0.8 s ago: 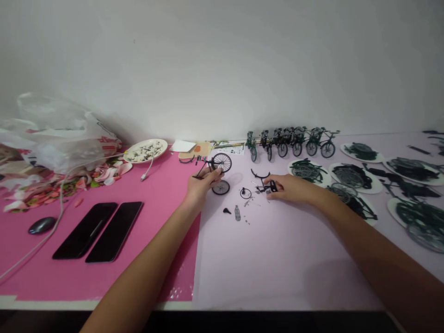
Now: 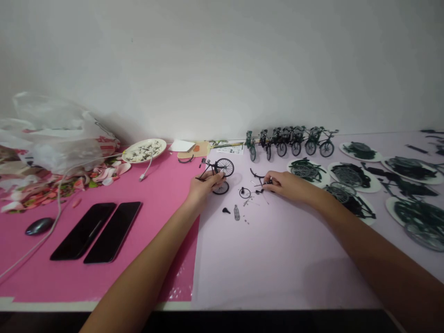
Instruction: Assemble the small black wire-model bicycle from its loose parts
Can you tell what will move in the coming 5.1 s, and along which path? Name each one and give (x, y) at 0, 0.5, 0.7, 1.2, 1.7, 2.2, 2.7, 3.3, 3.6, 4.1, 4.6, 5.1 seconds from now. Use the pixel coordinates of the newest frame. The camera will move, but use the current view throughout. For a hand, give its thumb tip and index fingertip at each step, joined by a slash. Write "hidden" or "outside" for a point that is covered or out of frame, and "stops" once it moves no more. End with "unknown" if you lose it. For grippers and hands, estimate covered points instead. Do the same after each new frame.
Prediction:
partly assembled black model bicycle: (214, 168) (212, 166) (212, 166) (218, 169) (219, 170) (218, 169) (220, 170) (219, 169) (221, 170) stops
right hand: (263, 187)/(266, 185) (263, 187)/(263, 183) (262, 192)/(260, 186) (255, 197)/(255, 200) (257, 191)/(257, 193) (278, 171)/(278, 173) (277, 179)/(285, 180) (264, 176)/(266, 180) (256, 189)/(259, 191) (261, 183)/(263, 186) (254, 193)/(255, 195) (250, 196)/(249, 196)

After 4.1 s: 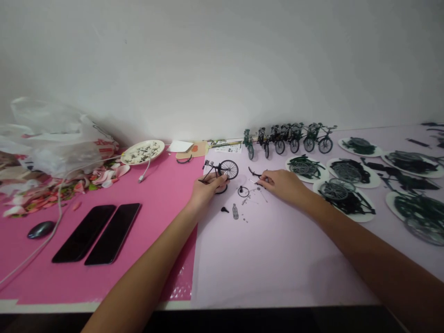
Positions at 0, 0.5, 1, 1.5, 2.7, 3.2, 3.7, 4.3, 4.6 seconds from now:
partly assembled black model bicycle: (219, 170) (220, 170) (220, 171) (222, 172) (232, 180) (234, 183) stops
left hand: (229, 176)/(224, 176) (230, 176)/(226, 176) (229, 177)/(225, 176) (232, 179)/(228, 179) (242, 187)/(236, 186) (245, 190)/(238, 190) (242, 187)/(234, 193) (241, 188)/(235, 196) (245, 190)/(237, 192)
right hand: (259, 182)/(262, 184) (252, 192)/(254, 193) (248, 194)/(248, 195) (242, 200)/(243, 206) (249, 183)/(247, 185) (250, 183)/(248, 184) (247, 182)/(249, 185) (247, 183)/(249, 185) (248, 181)/(253, 188)

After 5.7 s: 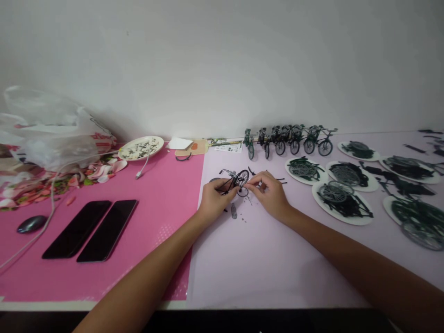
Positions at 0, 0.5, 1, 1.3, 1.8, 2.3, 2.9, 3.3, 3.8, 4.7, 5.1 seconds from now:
right hand: (245, 183)/(250, 188) (248, 183)/(250, 187) (249, 183)/(251, 186) (248, 183)/(251, 188) (247, 183)/(251, 187) (246, 182)/(251, 186) (247, 180)/(255, 190) (247, 183)/(251, 188) (249, 180)/(250, 191) (252, 176)/(251, 175) (251, 176)/(251, 175)

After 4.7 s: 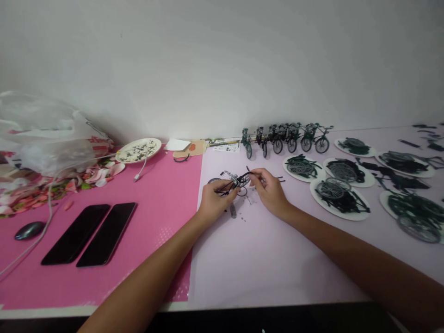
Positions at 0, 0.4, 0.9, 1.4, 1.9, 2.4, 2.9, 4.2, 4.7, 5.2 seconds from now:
right hand: (250, 175)/(249, 174) (250, 176)/(249, 174) (247, 182)/(250, 183) (247, 180)/(251, 193) (245, 182)/(248, 189) stops

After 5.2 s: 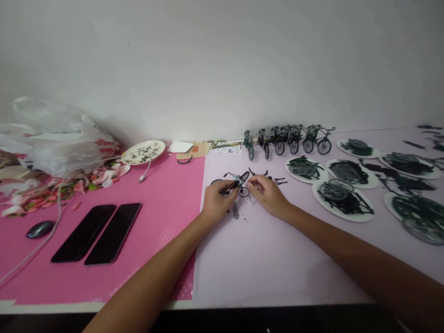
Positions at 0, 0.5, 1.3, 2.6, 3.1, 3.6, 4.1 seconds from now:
partly assembled black model bicycle: (239, 181) (241, 183) (244, 186) stops
left hand: (238, 189)/(238, 188) (240, 191)/(241, 190) (237, 196)/(250, 182) stops
right hand: (248, 184)/(250, 189) (250, 181)/(253, 191) (251, 178)/(252, 183) (249, 182)/(248, 182) stops

